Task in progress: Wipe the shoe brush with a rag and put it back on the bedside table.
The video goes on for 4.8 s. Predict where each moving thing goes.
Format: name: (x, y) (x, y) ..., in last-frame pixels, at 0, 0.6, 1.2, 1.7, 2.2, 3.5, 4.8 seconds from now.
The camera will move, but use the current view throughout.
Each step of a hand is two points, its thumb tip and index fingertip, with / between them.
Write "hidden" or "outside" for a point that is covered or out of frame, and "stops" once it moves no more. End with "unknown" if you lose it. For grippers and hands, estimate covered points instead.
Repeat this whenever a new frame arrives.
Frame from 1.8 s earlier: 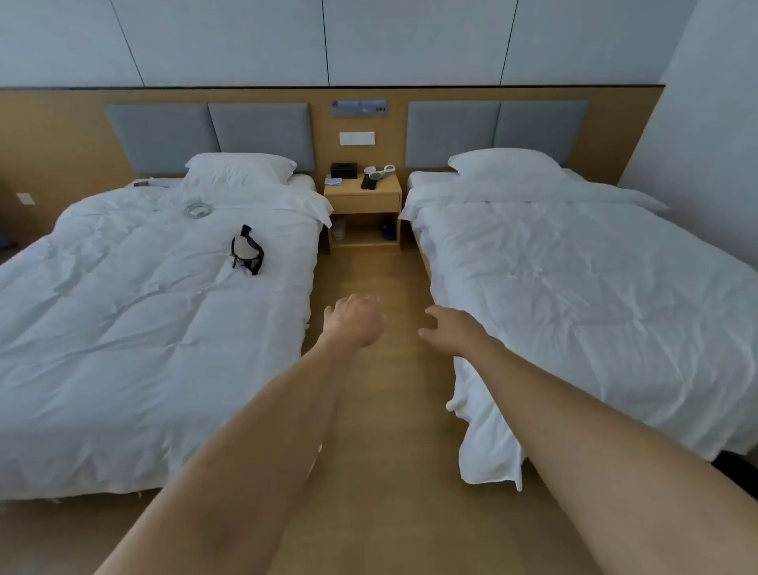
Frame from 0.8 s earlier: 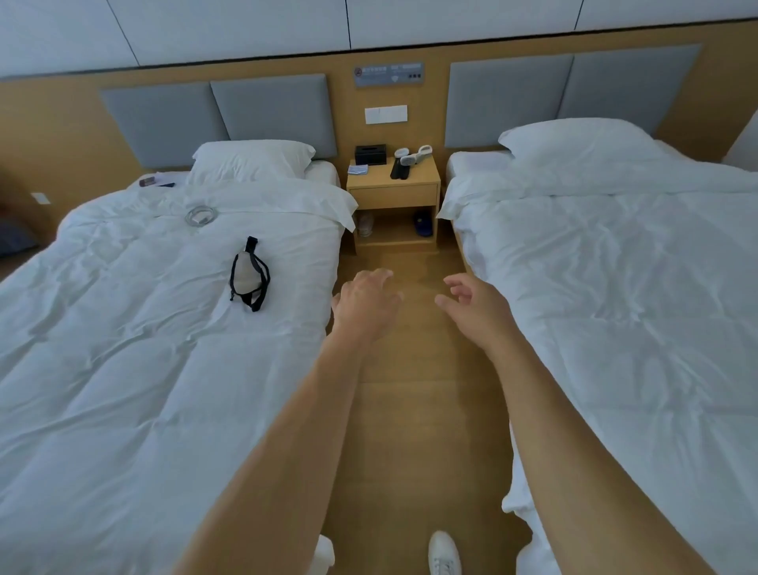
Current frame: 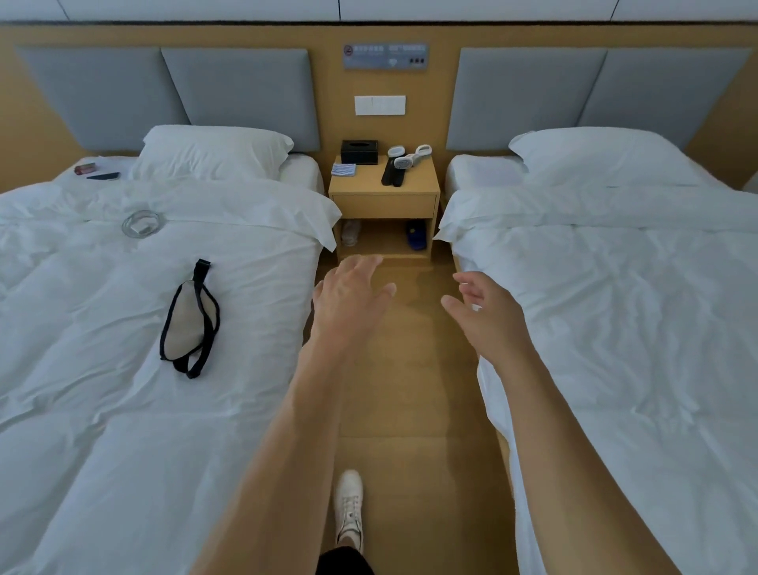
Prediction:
blue and white striped rag: (343, 170) (343, 170) (343, 170) (343, 170) (343, 170) (342, 164) (361, 174)
white shoe brush with loop handle: (404, 162) (404, 162) (404, 162) (404, 162) (404, 162) (399, 161) (412, 180)
left hand: (391, 281)/(378, 252) (362, 181)/(356, 165) (385, 127)/(380, 117) (399, 106)/(393, 98) (391, 91)/(386, 86) (355, 153)/(353, 153) (360, 160)/(358, 158)
right hand: (445, 295)/(454, 274) (393, 183)/(403, 173) (406, 127)/(412, 118) (417, 110)/(421, 103) (407, 97)/(412, 90) (392, 138)/(392, 139) (406, 154)/(406, 156)

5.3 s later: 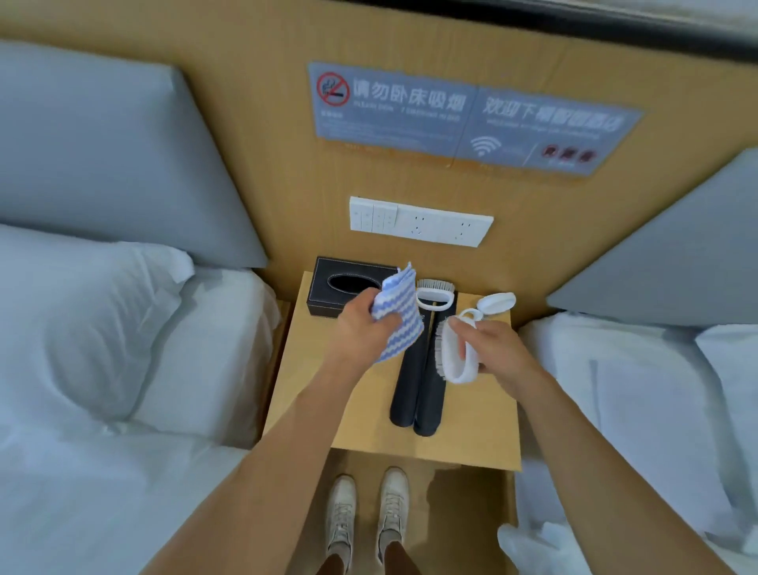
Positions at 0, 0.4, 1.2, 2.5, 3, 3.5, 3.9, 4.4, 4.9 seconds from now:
blue and white striped rag: (399, 311) (426, 323) (449, 326) (431, 376) (420, 335) (414, 274) (428, 245) (458, 261) (446, 281)
white shoe brush with loop handle: (456, 351) (462, 338) (463, 354) (473, 346) (466, 285) (458, 302) (441, 314) (472, 303) (458, 295)
left hand: (397, 314)/(391, 309) (439, 290)/(422, 315) (460, 316)/(459, 296) (440, 367)/(462, 350) (432, 301)/(407, 262) (419, 261)/(407, 241) (422, 260)/(420, 253) (453, 294)/(481, 272) (410, 299)/(453, 300)
right hand: (450, 319)/(461, 348) (470, 310)/(455, 320) (484, 324)/(450, 307) (495, 315)/(473, 295) (480, 264)/(472, 263) (463, 306)/(440, 282) (439, 316)/(426, 271) (484, 291)/(461, 241) (468, 280)/(447, 235)

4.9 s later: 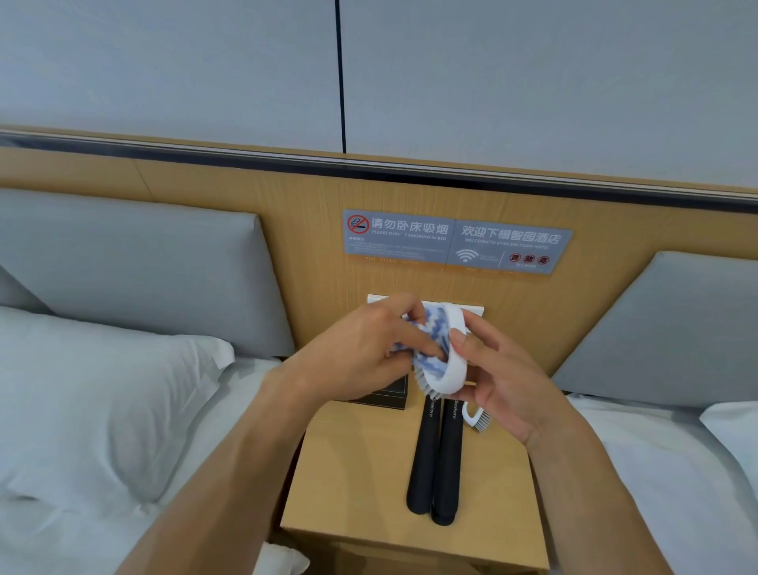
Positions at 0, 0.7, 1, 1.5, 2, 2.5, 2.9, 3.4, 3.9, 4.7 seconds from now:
blue and white striped rag: (431, 332) (423, 366) (441, 372) (422, 369) (416, 360) (402, 322) (416, 325) (410, 313) (422, 334) (364, 381)
white shoe brush with loop handle: (445, 351) (459, 344) (469, 332) (456, 328) (451, 321) (444, 329) (460, 319) (447, 325) (459, 316) (400, 379)
left hand: (412, 349)/(440, 350) (434, 356)/(451, 355) (450, 395)/(449, 336) (432, 367)/(438, 343) (433, 338)/(429, 332) (443, 272)/(406, 294) (453, 300)/(438, 296) (461, 263)/(411, 285) (460, 315)/(440, 306) (375, 397)/(371, 375)
right hand: (447, 335)/(435, 312) (459, 321)/(446, 311) (465, 312)/(461, 300) (448, 352)/(460, 300) (448, 341)/(461, 272) (445, 343)/(446, 270) (462, 336)/(469, 269) (452, 339)/(453, 272) (455, 334)/(467, 281) (401, 388)/(407, 375)

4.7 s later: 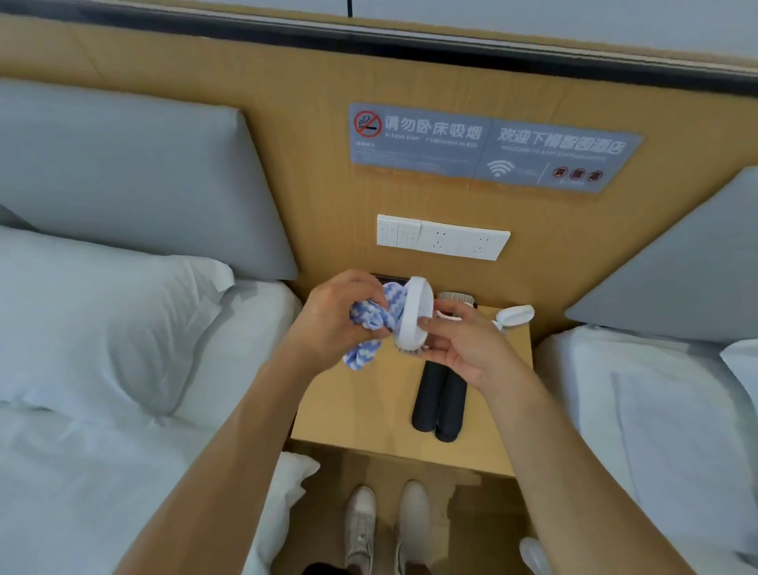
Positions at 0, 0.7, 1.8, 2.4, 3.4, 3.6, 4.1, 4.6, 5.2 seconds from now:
blue and white striped rag: (374, 318) (343, 353) (372, 341) (399, 344) (448, 289) (455, 285) (456, 307) (446, 284) (433, 346)
white shoe brush with loop handle: (413, 314) (377, 357) (385, 356) stops
white shoe brush with loop handle: (487, 341) (487, 341) (487, 341) (492, 338) (468, 310) (468, 307) (488, 304) (466, 306) (464, 301)
left hand: (387, 335)/(382, 311) (346, 346)/(336, 344) (375, 334)/(368, 333) (402, 335)/(394, 334) (465, 262)/(480, 255) (472, 258)/(469, 267) (461, 308)/(485, 305) (452, 274)/(477, 271) (460, 349)/(447, 308)
right hand: (415, 324)/(422, 309) (379, 365)/(386, 359) (449, 338)/(450, 337) (493, 337)/(507, 325) (468, 303)/(463, 269) (467, 302)/(466, 265) (484, 299)/(490, 266) (474, 296)/(467, 283) (463, 310)/(464, 293)

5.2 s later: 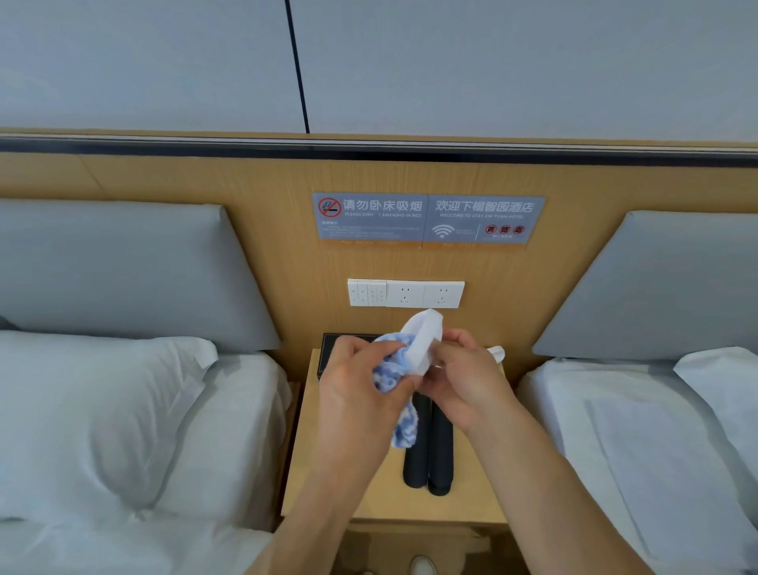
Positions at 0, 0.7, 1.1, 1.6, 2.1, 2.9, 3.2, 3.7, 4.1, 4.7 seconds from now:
blue and white striped rag: (396, 379) (373, 351) (410, 328) (416, 328) (414, 306) (412, 374) (417, 369) (406, 363) (393, 358) (382, 342)
white shoe brush with loop handle: (422, 340) (410, 385) (410, 380) (437, 348) (432, 335) (449, 338) (449, 332) (440, 330) (426, 328) (419, 336)
left hand: (419, 379)/(403, 345) (378, 343)/(401, 324) (398, 333)/(406, 318) (404, 326)/(436, 337) (424, 301)/(431, 282) (434, 371)/(435, 328) (435, 363)/(431, 337) (433, 362)/(417, 335) (422, 324)/(398, 329) (421, 295)/(395, 315)
right hand: (422, 348)/(421, 334) (414, 382)/(399, 373) (403, 397)/(395, 341) (432, 362)/(429, 306) (436, 339)/(433, 296) (444, 349)/(442, 315) (444, 344)/(444, 309) (434, 339)/(438, 306) (424, 336)/(427, 286) (417, 342)/(429, 290)

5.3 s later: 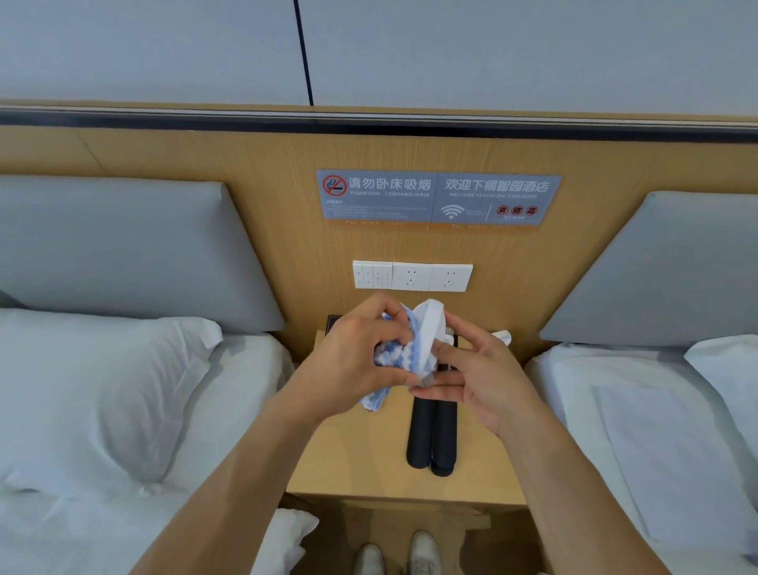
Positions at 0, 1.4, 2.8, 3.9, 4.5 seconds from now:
blue and white striped rag: (392, 356) (338, 394) (389, 378) (404, 310) (415, 285)
white shoe brush with loop handle: (428, 339) (397, 390) stops
white shoe brush with loop handle: (502, 338) (502, 338) (494, 342) (424, 321) (429, 315)
left hand: (417, 378)/(409, 350) (341, 388)/(331, 379) (391, 370)/(378, 361) (413, 289)/(410, 288) (417, 298)/(428, 287)
right hand: (425, 343)/(425, 312) (400, 393)/(411, 380) (489, 336)/(501, 345) (437, 306)/(421, 290) (438, 308)/(431, 287)

